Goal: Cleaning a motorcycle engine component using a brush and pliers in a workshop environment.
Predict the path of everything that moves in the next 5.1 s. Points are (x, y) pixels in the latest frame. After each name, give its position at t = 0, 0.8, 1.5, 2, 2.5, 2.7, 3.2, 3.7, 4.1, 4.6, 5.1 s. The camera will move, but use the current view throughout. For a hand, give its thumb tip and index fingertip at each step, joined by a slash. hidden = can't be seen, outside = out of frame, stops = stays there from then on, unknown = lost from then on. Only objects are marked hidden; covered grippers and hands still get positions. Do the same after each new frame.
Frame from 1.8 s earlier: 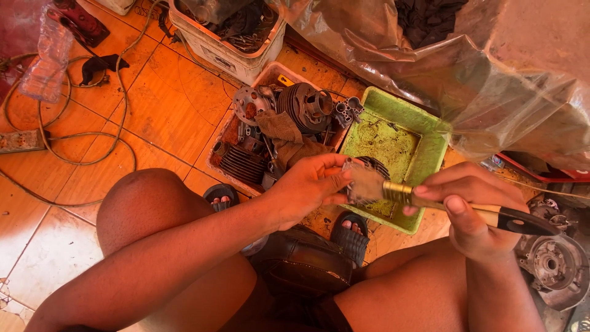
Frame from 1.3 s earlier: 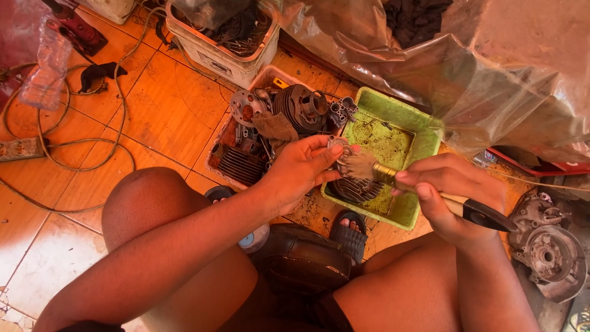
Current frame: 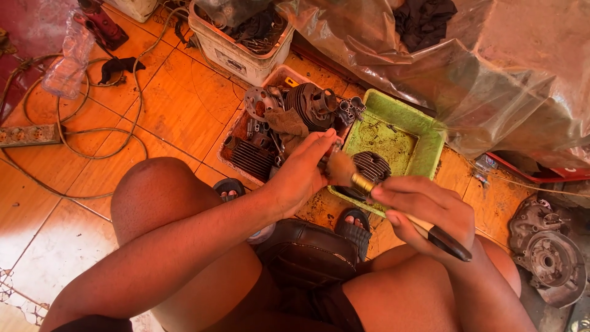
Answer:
paintbrush with black-tipped wooden handle: (396, 207) (402, 185) (439, 156) (442, 152) (436, 157) (439, 161) (458, 165) (441, 164) (475, 159) (522, 190) (533, 169)
small metal engine part: (330, 164) (339, 158) (351, 171) (354, 168) (355, 173) (358, 175) (351, 172) (352, 168) (367, 180) (380, 199) (369, 187)
left hand: (329, 136)/(341, 143) (332, 119)/(354, 143) (357, 184)/(365, 157) (358, 182)/(369, 148) (357, 187)/(372, 151) (360, 187)/(373, 154) (358, 186)/(357, 168) (358, 182)/(358, 162) (368, 197)/(366, 174) (377, 205)/(390, 187) (362, 174)/(389, 162)
right hand: (388, 210)/(374, 197) (402, 196)/(392, 177) (434, 143)/(416, 153) (431, 139)/(413, 151) (427, 142)/(410, 162) (429, 146)/(412, 165) (468, 151)/(440, 161) (436, 149)/(412, 159) (481, 143)/(453, 159) (552, 160)/(509, 184) outside/(543, 165)

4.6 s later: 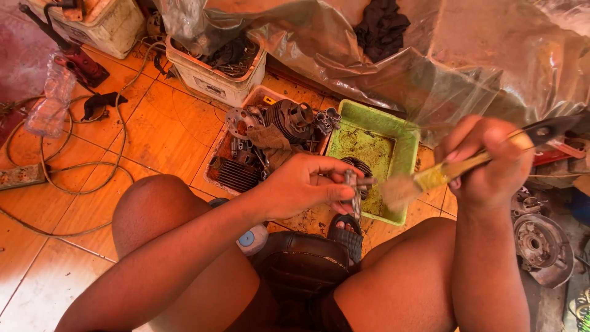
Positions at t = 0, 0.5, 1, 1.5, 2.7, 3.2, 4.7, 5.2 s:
paintbrush with black-tipped wooden handle: (470, 163) (471, 142) (435, 103) (418, 99) (411, 170) (453, 201) (367, 157) (387, 163)
small metal engine part: (354, 189) (342, 179) (332, 162) (330, 156) (319, 164) (332, 183) (305, 133) (316, 154)
left hand: (350, 194)/(363, 178) (333, 167)/(358, 155) (325, 145)/(348, 139) (326, 139)/(349, 137) (309, 148)/(337, 147) (331, 168)/(352, 160) (311, 127)/(318, 121) (313, 135)/(326, 136)
right hand: (488, 134)/(460, 160) (514, 96)/(477, 137) (451, 69)/(421, 105) (422, 69)/(400, 102) (404, 152)/(382, 171) (461, 194)/(416, 187) (357, 165)/(348, 155) (385, 155)/(369, 165)

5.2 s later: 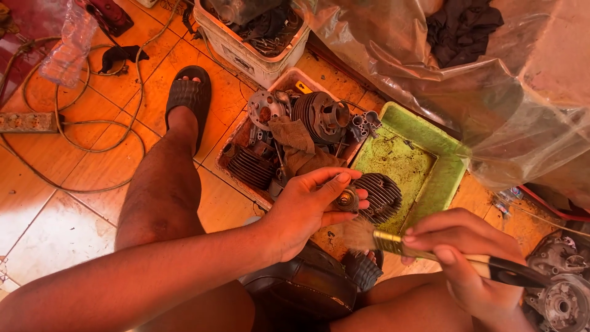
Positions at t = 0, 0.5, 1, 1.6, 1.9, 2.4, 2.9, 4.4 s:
paintbrush with black-tipped wooden handle: (438, 256) (415, 259) (414, 250) (388, 278) (411, 262) (398, 268) outside outside
small metal engine part: (344, 198) (333, 198) (330, 204) (334, 197) (333, 192) (310, 218) (331, 260) (362, 281)
left hand: (346, 177)/(361, 176) (326, 184)/(351, 179) (332, 190)/(351, 180) (320, 187)/(340, 183) (316, 182)/(340, 167) (322, 180)/(343, 203) (361, 232)/(368, 255) (383, 246)/(384, 270)
right hand: (440, 248)/(411, 244) (412, 269)/(394, 245) (415, 263)/(396, 239) (381, 292)/(364, 266) (420, 285)/(398, 251) (407, 300)/(384, 261) outside/(406, 321) outside

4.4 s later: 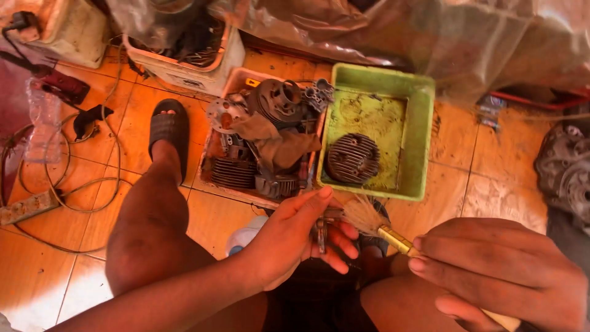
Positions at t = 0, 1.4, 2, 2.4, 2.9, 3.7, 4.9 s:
paintbrush with black-tipped wooden handle: (438, 269) (368, 222) (362, 222) (358, 219) (358, 226) (356, 227) (358, 221)
small metal engine part: (324, 227) (283, 186) (285, 190) (282, 196) (284, 191) (278, 200) (282, 202)
left hand: (329, 189)/(343, 211) (295, 152)/(311, 176) (291, 158)/(306, 179) (286, 159)/(301, 180) (287, 159)/(299, 175) (284, 157)/(295, 176) (288, 158)/(303, 181)
right hand: (436, 306)/(411, 268) (366, 233)/(338, 222) (349, 239)/(328, 221) (341, 235)/(330, 215) (349, 247)/(326, 224) (342, 244)/(326, 223) (346, 234)/(330, 216)

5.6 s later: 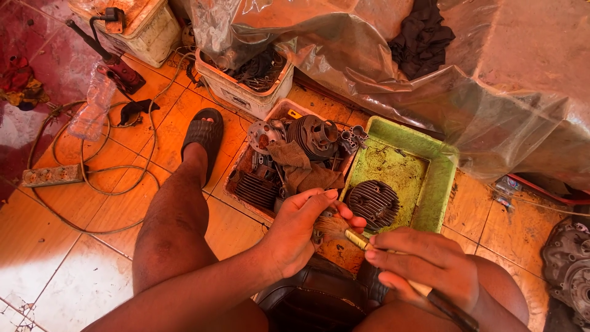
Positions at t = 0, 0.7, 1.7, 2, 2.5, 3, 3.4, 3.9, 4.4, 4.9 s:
paintbrush with black-tipped wooden handle: (395, 268) (436, 261) (420, 262) (431, 266) (408, 275) (430, 251) (387, 285) (389, 287) (381, 289) (346, 299)
small metal engine part: (321, 231) (322, 229) (317, 230) (312, 233) (301, 234) (311, 222) (316, 229) (311, 234) (309, 232) (295, 232)
left hand: (334, 191)/(340, 207) (317, 201)/(339, 226) (314, 201)/(335, 234) (306, 188)/(326, 235) (280, 183)/(317, 219) (316, 201)/(334, 197) (311, 196)/(355, 216) (310, 198)/(352, 229) (302, 194)/(351, 219) (272, 185)/(343, 205)
right hand: (377, 276)/(368, 257) (455, 256)/(418, 250) (426, 268)/(396, 254) (448, 266)/(411, 257) (410, 291)/(385, 259) (447, 273)/(421, 240) (388, 318)/(360, 278) (388, 308)/(366, 287) (379, 311)/(358, 282) outside/(336, 310)

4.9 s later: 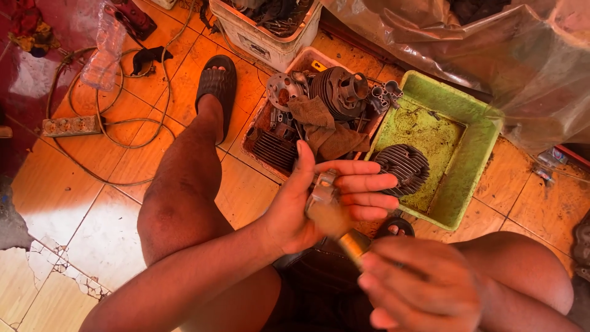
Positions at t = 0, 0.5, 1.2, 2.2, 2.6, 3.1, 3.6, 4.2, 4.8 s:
paintbrush with black-tipped wooden handle: (378, 272) (440, 293) (450, 271) (419, 277) (424, 269) (431, 243) (428, 245) (423, 258) (458, 245)
small metal engine part: (323, 196) (311, 222) (328, 222) (321, 211) (315, 207) (322, 191) (338, 182) (346, 193) (351, 205)
left hand: (300, 144)/(379, 170) (316, 203)/(377, 204) (330, 207)/(392, 182) (321, 197)/(384, 197) (317, 191)/(367, 193) (314, 171)/(330, 169) (340, 181)/(350, 171) (347, 188)/(357, 173) (357, 226)/(357, 183)
right hand: (380, 319)/(366, 282) (466, 330)/(430, 292) (454, 297)/(419, 259) (419, 299)/(389, 267) (422, 283)/(393, 259) (417, 250)/(402, 232) (415, 260)/(396, 238) (401, 270)/(392, 248) (451, 277)/(428, 231)

